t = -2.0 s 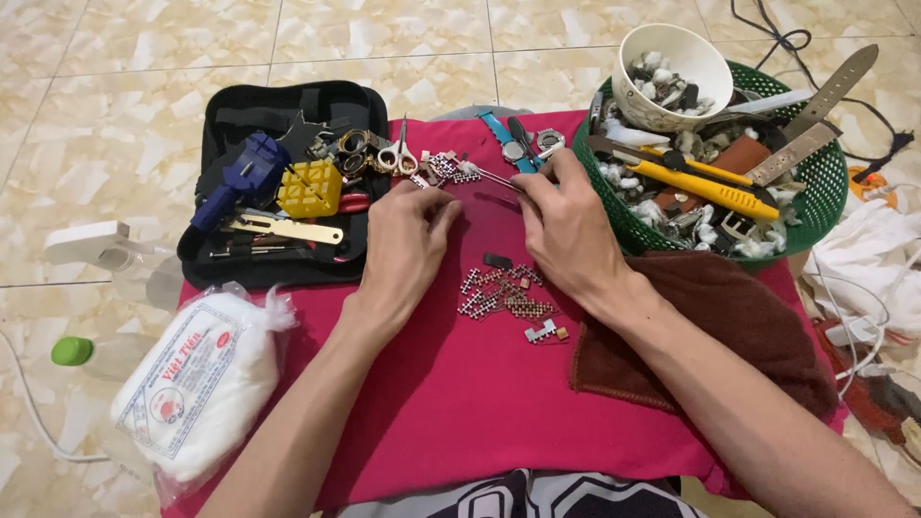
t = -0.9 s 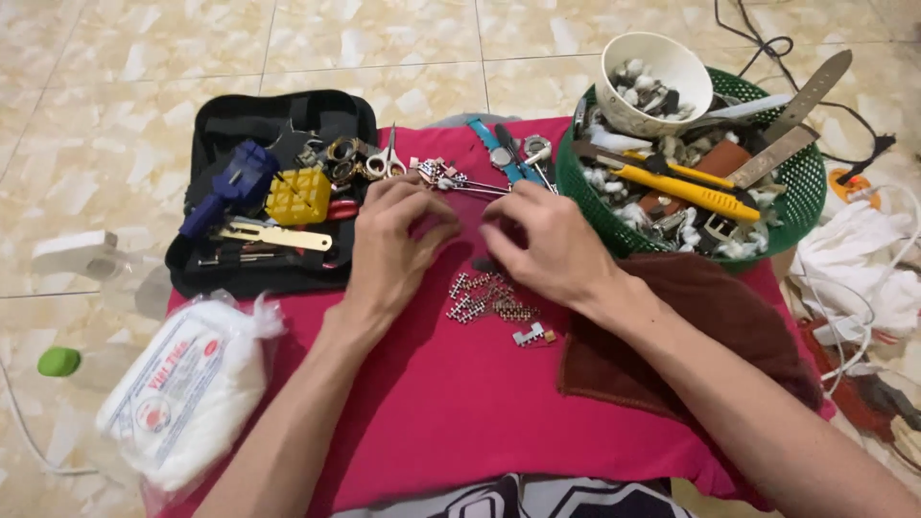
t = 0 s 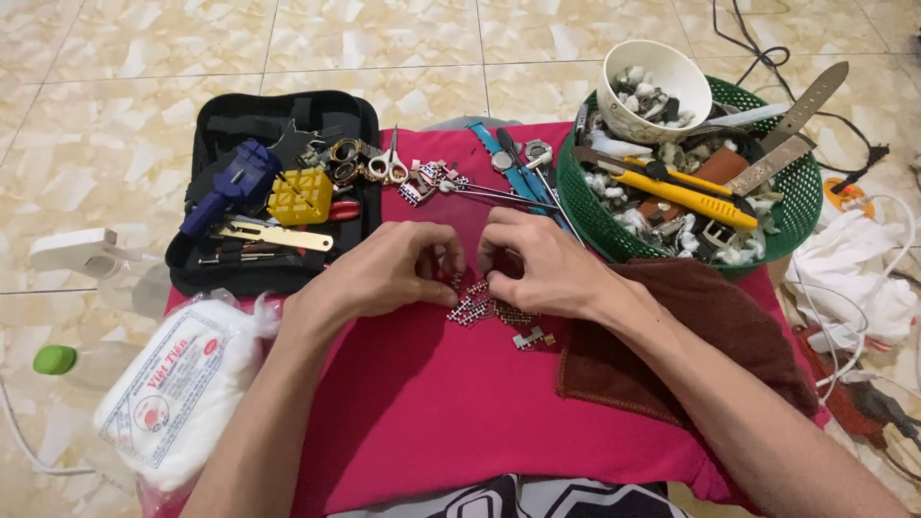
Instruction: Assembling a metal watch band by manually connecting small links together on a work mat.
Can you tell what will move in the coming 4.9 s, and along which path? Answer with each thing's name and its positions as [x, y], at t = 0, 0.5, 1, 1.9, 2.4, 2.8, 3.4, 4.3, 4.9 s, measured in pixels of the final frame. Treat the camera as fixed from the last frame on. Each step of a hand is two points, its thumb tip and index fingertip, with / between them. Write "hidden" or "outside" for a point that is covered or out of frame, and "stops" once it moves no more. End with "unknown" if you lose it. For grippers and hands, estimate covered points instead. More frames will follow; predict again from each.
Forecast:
left hand: [453, 301]/[461, 276] [466, 294]/[460, 275] [459, 218]/[462, 198] [463, 216]/[470, 199] [468, 241]/[475, 208] [467, 242]/[476, 213] [467, 225]/[471, 207] [468, 230]/[476, 203] [471, 237]/[479, 212]
right hand: [494, 282]/[494, 271] [503, 255]/[501, 252] [501, 225]/[497, 214] [488, 213]/[488, 200] [488, 214]/[490, 203] [487, 216]/[491, 204] [487, 211]/[489, 200] [492, 210]/[496, 200] [488, 214]/[487, 202]

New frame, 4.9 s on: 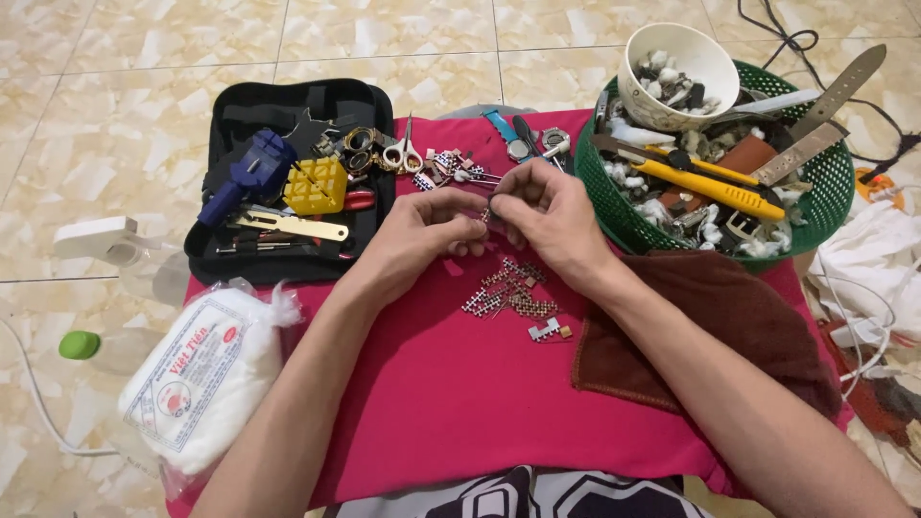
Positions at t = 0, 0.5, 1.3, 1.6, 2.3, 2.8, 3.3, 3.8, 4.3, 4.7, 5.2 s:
right hand: [497, 205]/[497, 192] [497, 205]/[497, 191] [498, 202]/[498, 189] [495, 209]/[496, 194] [499, 199]/[498, 190] [499, 209]/[515, 187] [499, 210]/[516, 194] [501, 207]/[520, 204] [491, 212]/[515, 216] stops

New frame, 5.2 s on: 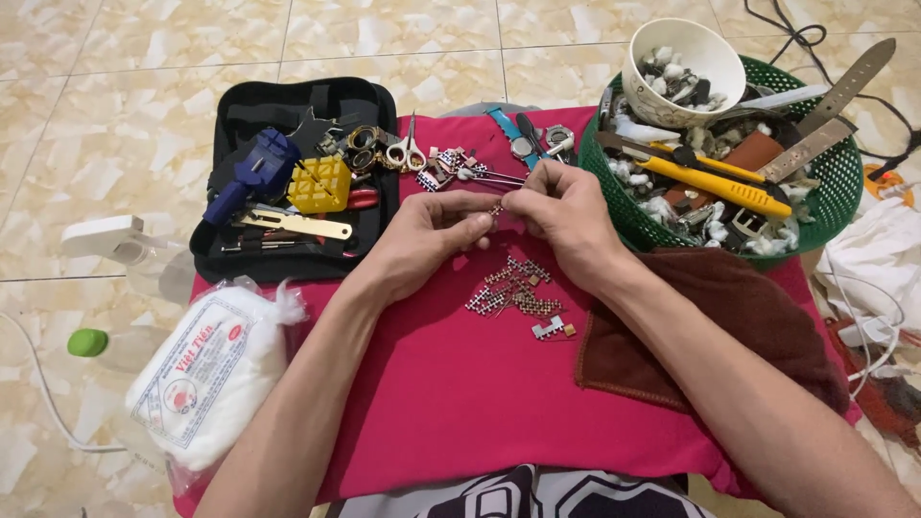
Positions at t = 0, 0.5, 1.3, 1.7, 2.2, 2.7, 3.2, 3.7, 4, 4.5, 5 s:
left hand: [488, 227]/[498, 199] [486, 227]/[497, 202] [491, 234]/[496, 207] [490, 239]/[494, 213] [490, 245]/[495, 215] [489, 238]/[494, 214] [473, 207]/[487, 191] [472, 202]/[477, 191] stops
right hand: [505, 212]/[523, 219] [500, 214]/[520, 222] [503, 214]/[524, 219] [494, 217]/[521, 220] [492, 216]/[520, 218] [500, 206]/[507, 186] [498, 206]/[492, 195] stops

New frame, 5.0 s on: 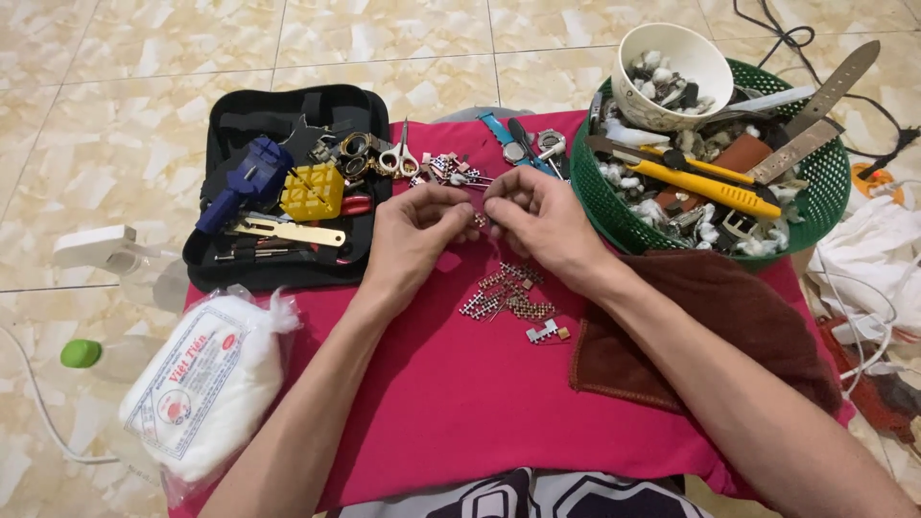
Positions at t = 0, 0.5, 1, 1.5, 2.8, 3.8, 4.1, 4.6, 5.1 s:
right hand: [494, 209]/[488, 198] [495, 213]/[481, 207] [492, 222]/[499, 201] [494, 226]/[503, 198] [490, 226]/[496, 213] [489, 224]/[492, 211] [488, 227]/[491, 214] [488, 228]/[498, 215] [485, 227]/[500, 212]

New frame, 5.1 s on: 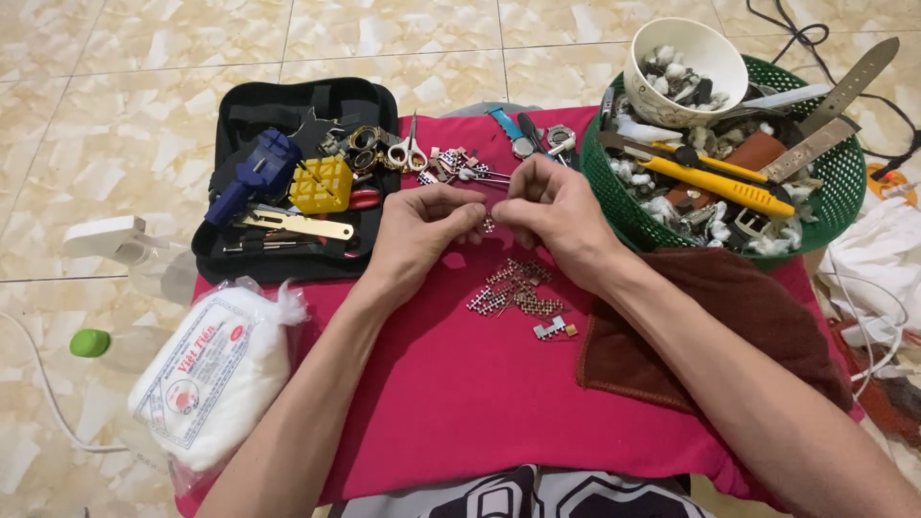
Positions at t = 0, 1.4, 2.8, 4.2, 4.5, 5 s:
left hand: [478, 217]/[483, 199] [494, 236]/[497, 195] stops

